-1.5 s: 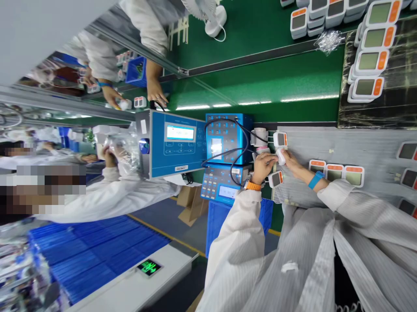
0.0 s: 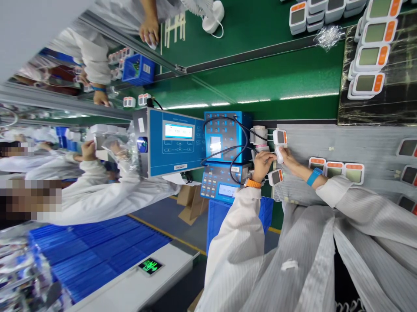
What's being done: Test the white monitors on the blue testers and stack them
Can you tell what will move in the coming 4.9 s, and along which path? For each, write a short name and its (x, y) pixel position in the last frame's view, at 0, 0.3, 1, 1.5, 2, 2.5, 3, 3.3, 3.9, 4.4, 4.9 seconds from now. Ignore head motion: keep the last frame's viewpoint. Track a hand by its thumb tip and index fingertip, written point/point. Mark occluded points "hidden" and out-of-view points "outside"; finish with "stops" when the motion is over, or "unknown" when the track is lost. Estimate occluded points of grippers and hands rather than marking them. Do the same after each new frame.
white monitor with orange buttons: (276, 177) (276, 177) (276, 177) (278, 172) (315, 145) (366, 106) (371, 88) (374, 77) stops
white monitor with orange buttons: (317, 166) (317, 166) (317, 166) (317, 166) (317, 166) (317, 166) (317, 166) (317, 166) (289, 178) (281, 177) (280, 177)
left hand: (274, 156)/(276, 159) (276, 160)/(275, 151) (262, 173)/(265, 168) (267, 176)/(269, 178) (270, 174)/(271, 173) (269, 174)/(271, 172) (272, 174)/(270, 169) (275, 174)/(272, 169) (271, 175)/(272, 175) stops
right hand: (279, 147)/(278, 150) (273, 152)/(278, 149) (289, 184)/(281, 173) (282, 181)/(276, 166) (315, 153)/(315, 138) (372, 107)/(376, 100) unknown

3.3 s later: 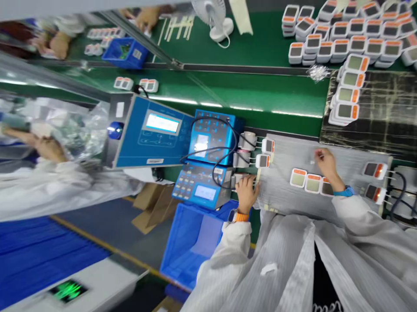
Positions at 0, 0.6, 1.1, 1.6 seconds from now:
white monitor with orange buttons: (298, 178) (271, 187) (264, 186) (262, 186)
right hand: (315, 156)/(312, 155) (270, 187)/(270, 179) (263, 179)/(259, 182) (262, 179)/(259, 181)

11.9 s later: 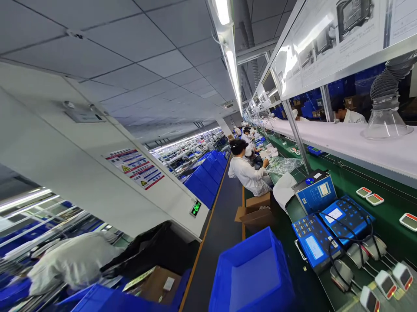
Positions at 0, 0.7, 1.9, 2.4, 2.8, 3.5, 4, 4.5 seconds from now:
white monitor with orange buttons: (364, 192) (364, 192) hidden hidden outside outside outside outside
white monitor with orange buttons: (375, 198) (375, 198) hidden hidden outside outside outside outside
white monitor with orange buttons: (409, 222) (409, 222) hidden hidden hidden outside stops

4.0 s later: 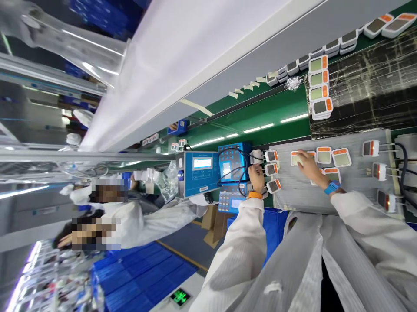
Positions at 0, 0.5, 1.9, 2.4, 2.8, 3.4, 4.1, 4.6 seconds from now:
white monitor with orange buttons: (272, 169) (272, 169) (272, 169) (272, 169) (272, 169) (272, 169) (270, 174) (294, 162)
white monitor with orange buttons: (272, 156) (270, 157) (319, 123) (316, 124) (345, 113) hidden hidden (380, 32)
left hand: (259, 169)/(260, 165) (264, 160)/(268, 160) (258, 182)/(260, 179) (256, 183)/(259, 180) (283, 170)/(287, 166) (263, 177)/(264, 174) (265, 173)/(268, 173) (268, 172)/(270, 171)
right hand: (299, 162)/(295, 154) (274, 161)/(272, 151) (322, 122)/(334, 117) (312, 131)/(334, 115) (339, 126)/(364, 111) (335, 128)/(332, 121) (272, 181)/(267, 168) (296, 166)/(298, 156)

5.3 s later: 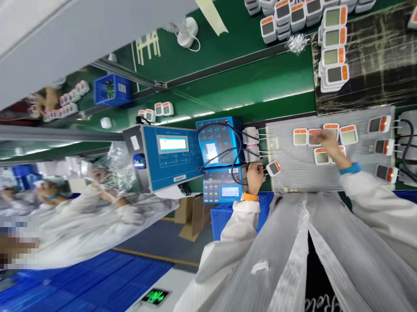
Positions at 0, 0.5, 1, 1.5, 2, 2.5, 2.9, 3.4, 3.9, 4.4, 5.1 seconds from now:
white monitor with orange buttons: (300, 137) (300, 136) (278, 134) (269, 136) stops
white monitor with orange buttons: (316, 137) (316, 137) (316, 137) (316, 137) (316, 137) (316, 137) (316, 137) (316, 137) (315, 137) (303, 139) (272, 151)
left hand: (260, 167)/(263, 165) (258, 155)/(262, 150) (263, 134)/(266, 135) (262, 134)/(264, 135) (264, 139)/(265, 137) (262, 139)/(265, 140) (261, 139)/(264, 140) (261, 139)/(264, 141) (267, 144)/(266, 129) (264, 156)/(267, 157) (265, 149)/(267, 151)
right hand: (315, 129)/(314, 133) (297, 145)/(298, 130) (275, 131)/(276, 130) (266, 128)/(266, 137) (265, 127)/(267, 136) (264, 127)/(266, 136) (265, 127)/(266, 136) (264, 130)/(264, 136) (302, 142)/(311, 130) (294, 145)/(299, 136) (270, 141)/(269, 150)

